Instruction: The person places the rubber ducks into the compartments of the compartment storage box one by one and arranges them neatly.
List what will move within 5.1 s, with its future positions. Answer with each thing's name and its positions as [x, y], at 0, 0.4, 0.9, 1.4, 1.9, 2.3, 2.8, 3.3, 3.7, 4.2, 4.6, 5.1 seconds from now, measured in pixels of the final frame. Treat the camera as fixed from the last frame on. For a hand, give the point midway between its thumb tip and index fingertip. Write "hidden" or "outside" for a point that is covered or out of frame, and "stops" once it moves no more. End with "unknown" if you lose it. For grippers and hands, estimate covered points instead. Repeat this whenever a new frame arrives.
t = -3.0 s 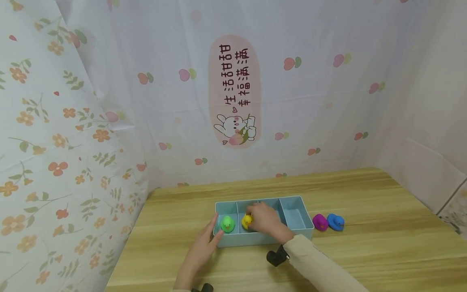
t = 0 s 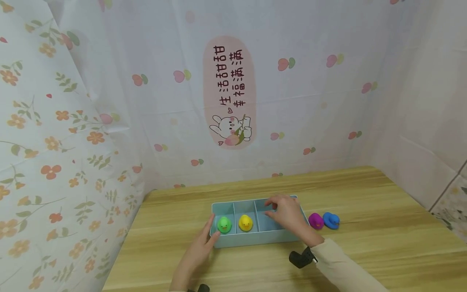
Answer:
right hand: [267, 212] [276, 210] [287, 209] [303, 209] [321, 210] [329, 211] [334, 213] [336, 221] [335, 223] [335, 222] [335, 220] [336, 217]

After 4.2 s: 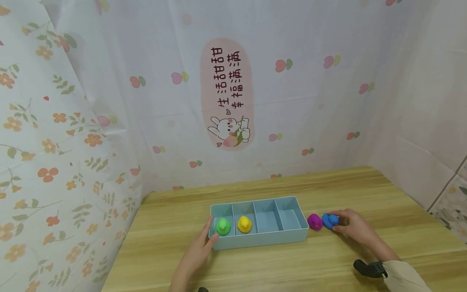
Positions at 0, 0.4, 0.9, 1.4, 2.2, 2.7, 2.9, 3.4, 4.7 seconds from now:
blue rubber duck: [331, 220] [331, 218] [331, 216] [330, 211] [318, 205] [308, 204] [304, 203] [295, 202] [275, 207]
right hand: [334, 223] [334, 221] [335, 218] [333, 213] [321, 207] [311, 206] [306, 205] [298, 203] [277, 210]

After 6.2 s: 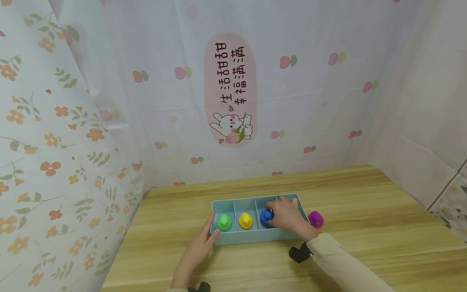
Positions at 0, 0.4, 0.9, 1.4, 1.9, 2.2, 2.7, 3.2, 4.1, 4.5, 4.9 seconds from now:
right hand: [269, 219] [269, 219] [269, 220] [267, 218] [268, 209] [271, 208] [281, 203] [294, 203] [317, 210] [317, 217] [317, 222]

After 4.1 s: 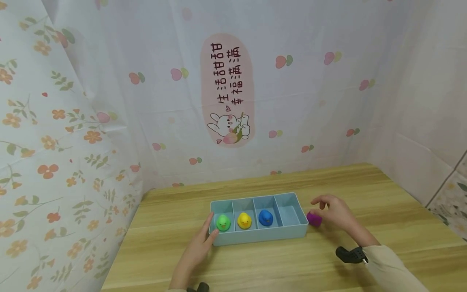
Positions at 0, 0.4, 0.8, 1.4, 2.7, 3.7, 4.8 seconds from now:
purple rubber duck: [314, 217] [314, 217] [315, 217] [314, 217] [317, 210] [309, 204] [294, 203]
right hand: [315, 209] [315, 216] [315, 220] [315, 221] [318, 213] [310, 206] [297, 206]

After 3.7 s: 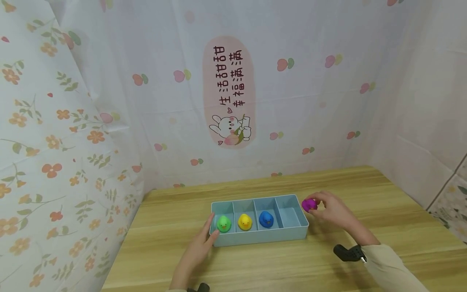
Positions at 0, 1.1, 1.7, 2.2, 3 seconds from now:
purple rubber duck: [309, 205] [295, 205] [291, 209] [288, 213] [288, 216]
right hand: [311, 208] [298, 208] [293, 212] [291, 216] [291, 218]

